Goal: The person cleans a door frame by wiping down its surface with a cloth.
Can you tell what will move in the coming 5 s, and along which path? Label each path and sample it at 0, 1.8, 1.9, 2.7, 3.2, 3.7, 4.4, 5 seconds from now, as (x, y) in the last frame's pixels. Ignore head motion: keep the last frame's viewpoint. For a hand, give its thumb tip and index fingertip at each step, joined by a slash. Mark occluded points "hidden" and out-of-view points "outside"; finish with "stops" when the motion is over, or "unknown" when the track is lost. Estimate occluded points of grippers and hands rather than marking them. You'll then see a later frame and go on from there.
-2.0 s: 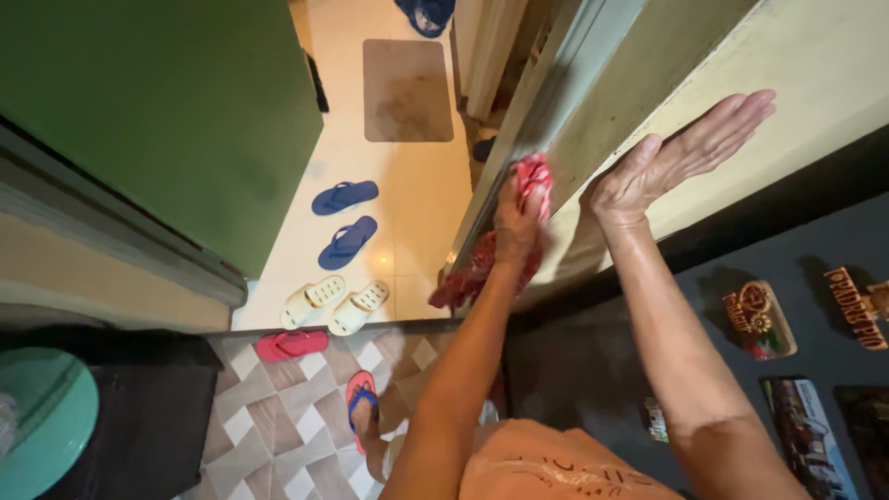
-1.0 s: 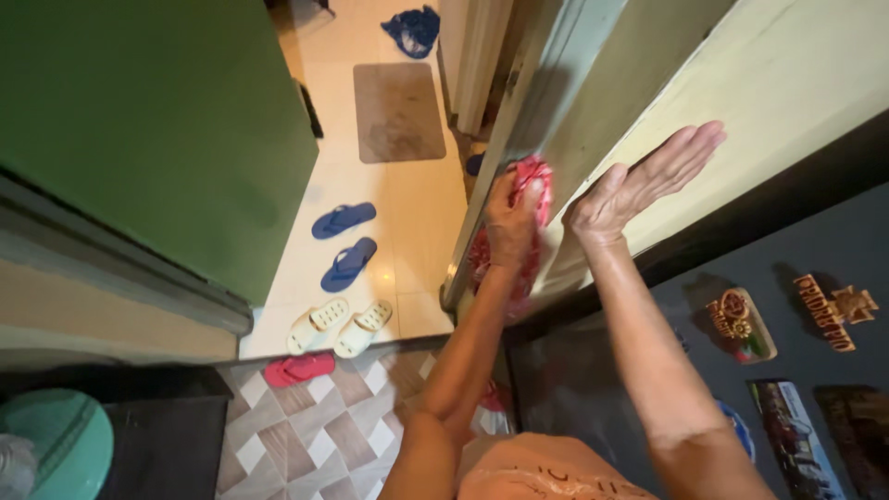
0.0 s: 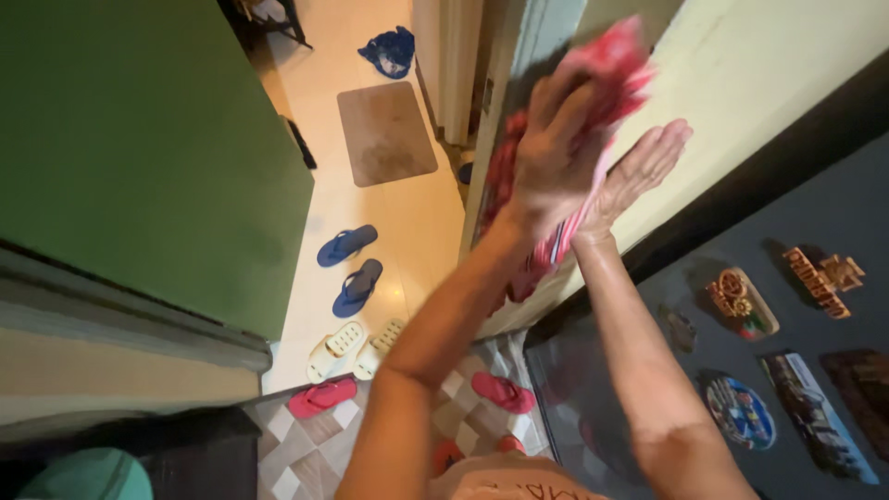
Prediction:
red and pink patterned cloth: (583, 111) hidden hidden (642, 171) (690, 126) (648, 192) (676, 136) (583, 218)
right hand: (594, 159)/(660, 130) (596, 162)/(659, 97) (592, 161)/(648, 103) (590, 252)/(595, 224) (603, 214)/(635, 169) (586, 237)/(611, 196) (582, 211)/(600, 179) (547, 249)/(577, 221)

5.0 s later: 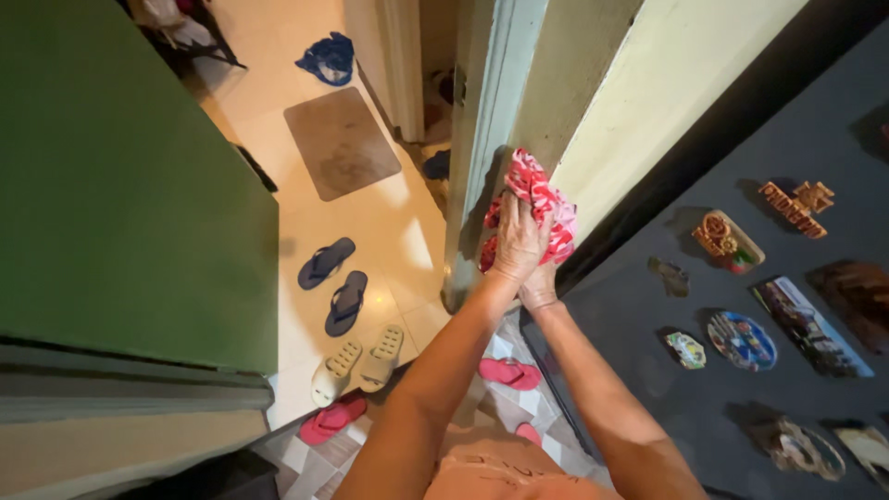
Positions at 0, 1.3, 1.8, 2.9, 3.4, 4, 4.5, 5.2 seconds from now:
red and pink patterned cloth: (535, 208) (542, 146) (491, 215) (484, 230) (484, 224) (485, 221) (495, 202) (485, 187)
left hand: (551, 212)/(525, 180) (566, 167)/(552, 123) (506, 238)/(510, 224) (506, 239)/(510, 224) (507, 218)/(505, 191) (510, 215)/(501, 193) (511, 202)/(502, 177) (509, 195)/(501, 171)
right hand: (507, 243)/(531, 210) (518, 261)/(543, 247) (537, 271)/(528, 249) (542, 259)/(569, 233) (552, 193)/(603, 163) (549, 199)/(600, 170) stops

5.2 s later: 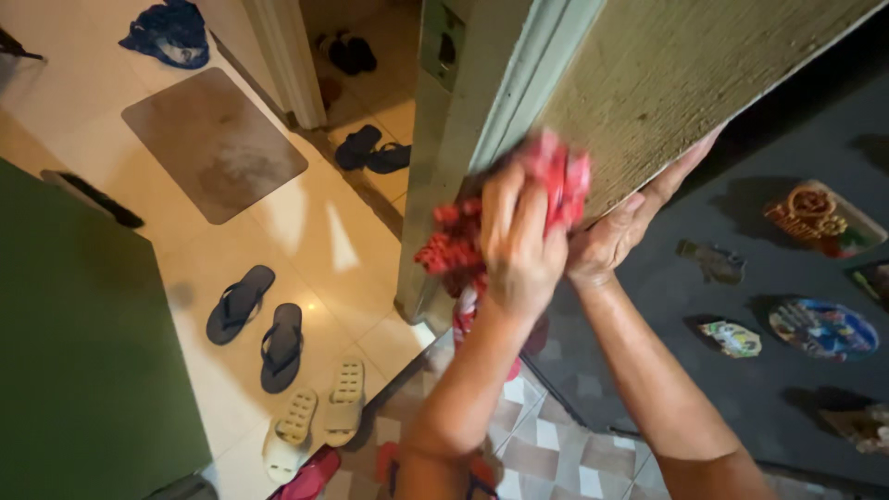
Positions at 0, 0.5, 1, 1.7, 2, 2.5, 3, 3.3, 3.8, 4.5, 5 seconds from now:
red and pink patterned cloth: (521, 201) (541, 238) (568, 226) (673, 158) (618, 201) (654, 31) (524, 189) (493, 250) (517, 264) (516, 248) (530, 248)
left hand: (557, 205)/(547, 174) (558, 223)/(558, 198) (621, 224)/(605, 199) (664, 184)/(685, 150) (658, 207)/(654, 180) (666, 49)/outside (533, 202)/(535, 174) (505, 240)/(497, 218) (555, 239)/(532, 222) (537, 230)/(513, 219) (550, 236)/(528, 226)
right hand: (632, 208)/(704, 147) (630, 215)/(697, 153) (531, 187)/(564, 163) (573, 177)/(584, 164) (545, 178)/(578, 163) (580, 221)/(649, 168) (605, 214)/(672, 155) (620, 208)/(686, 150) (614, 216)/(685, 155) (627, 213)/(698, 157) (633, 210)/(708, 150)

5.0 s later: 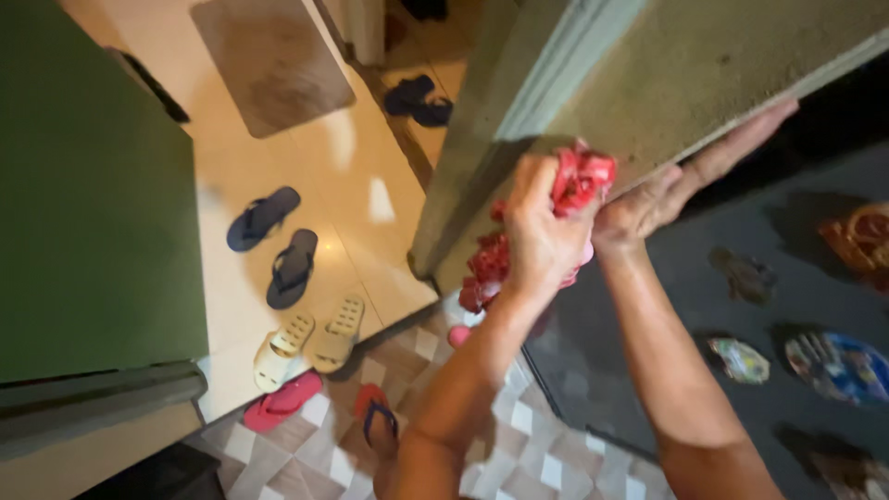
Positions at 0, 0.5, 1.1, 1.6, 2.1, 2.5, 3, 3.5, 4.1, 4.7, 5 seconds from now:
red and pink patterned cloth: (556, 201) (554, 211) (547, 212) (546, 228) (538, 227) (568, 199) (572, 181) (557, 197) (580, 195) (564, 199) (557, 188)
left hand: (579, 194)/(559, 177) (583, 208)/(563, 185) (561, 215)/(560, 190) (572, 241)/(567, 220) (568, 218)/(569, 204) (590, 190)/(601, 174) (601, 157)/(611, 145) (619, 138)/(637, 121) (648, 144)/(667, 137) (591, 184)/(601, 175) (572, 186)/(584, 172)
right hand: (672, 174)/(768, 120) (659, 178)/(752, 125) (587, 203)/(638, 169) (545, 223)/(582, 195) (532, 232)/(562, 206) (523, 222)/(571, 209) (519, 236)/(564, 209) (520, 252)/(557, 211) (549, 235)/(542, 189) (526, 207)/(551, 166) (524, 206)/(553, 170)

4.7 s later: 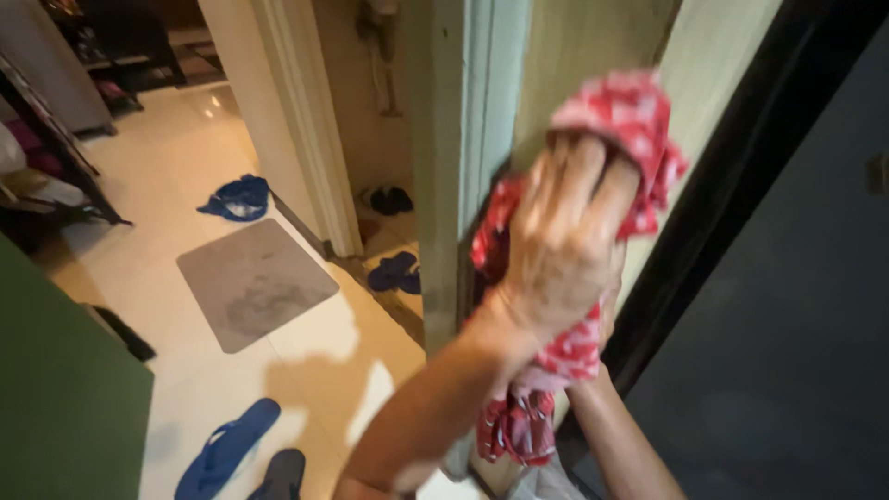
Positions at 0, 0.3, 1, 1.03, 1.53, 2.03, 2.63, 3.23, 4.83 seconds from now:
red and pink patterned cloth: (590, 222) (572, 214) (562, 257) (563, 259) (567, 265) (566, 264) (568, 265) (542, 259) (552, 259)
left hand: (622, 184)/(632, 151) (594, 207)/(604, 165) (590, 240)/(592, 195) (593, 240)/(593, 196) (599, 231)/(604, 191) (595, 222)/(614, 187) (597, 153)/(616, 128) (552, 132)/(563, 118) (593, 164)/(540, 113)
right hand: (540, 293)/(554, 238) (538, 295)/(559, 243) (536, 311)/(555, 262) (537, 311)/(555, 262) (537, 308)/(557, 262) (531, 312)/(582, 269) (576, 336)/(573, 253) (568, 352)/(595, 301) (517, 257)/(592, 167)

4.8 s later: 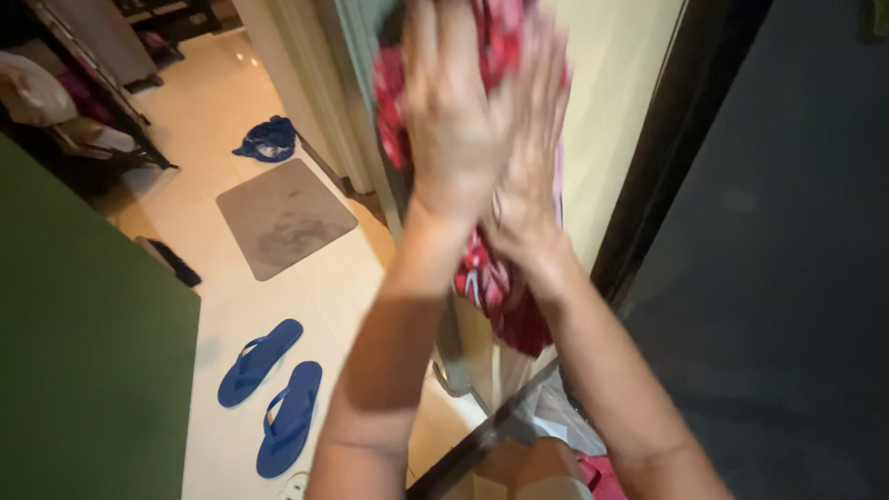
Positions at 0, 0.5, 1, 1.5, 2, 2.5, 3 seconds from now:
red and pink patterned cloth: (493, 153) (491, 181) (495, 194) (493, 270) (457, 315) (427, 349) (450, 348)
right hand: (461, 153)/(534, 56) (474, 71)/outside (481, 148)/(524, 81) (502, 281)/(527, 235) (505, 332)/(536, 259) (468, 326)/(458, 310) (476, 283)/(452, 276)

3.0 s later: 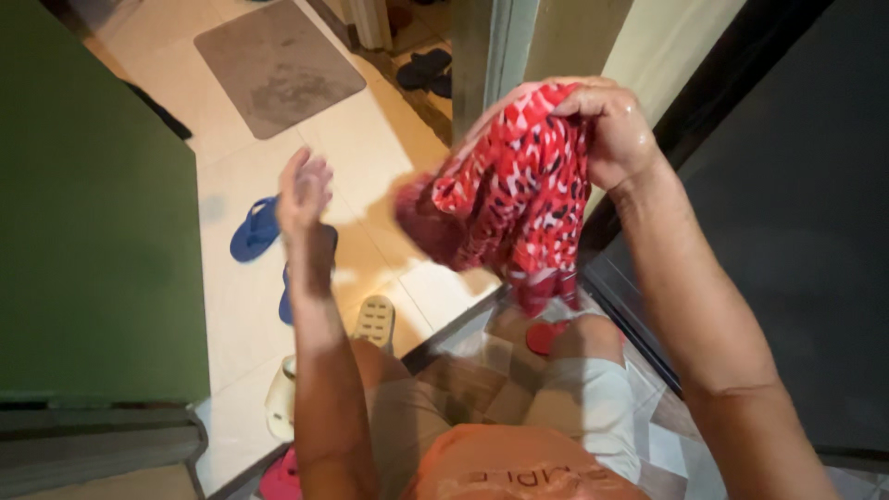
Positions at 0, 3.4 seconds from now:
right hand: (555, 112)/(525, 102) (594, 38)/(679, 4)

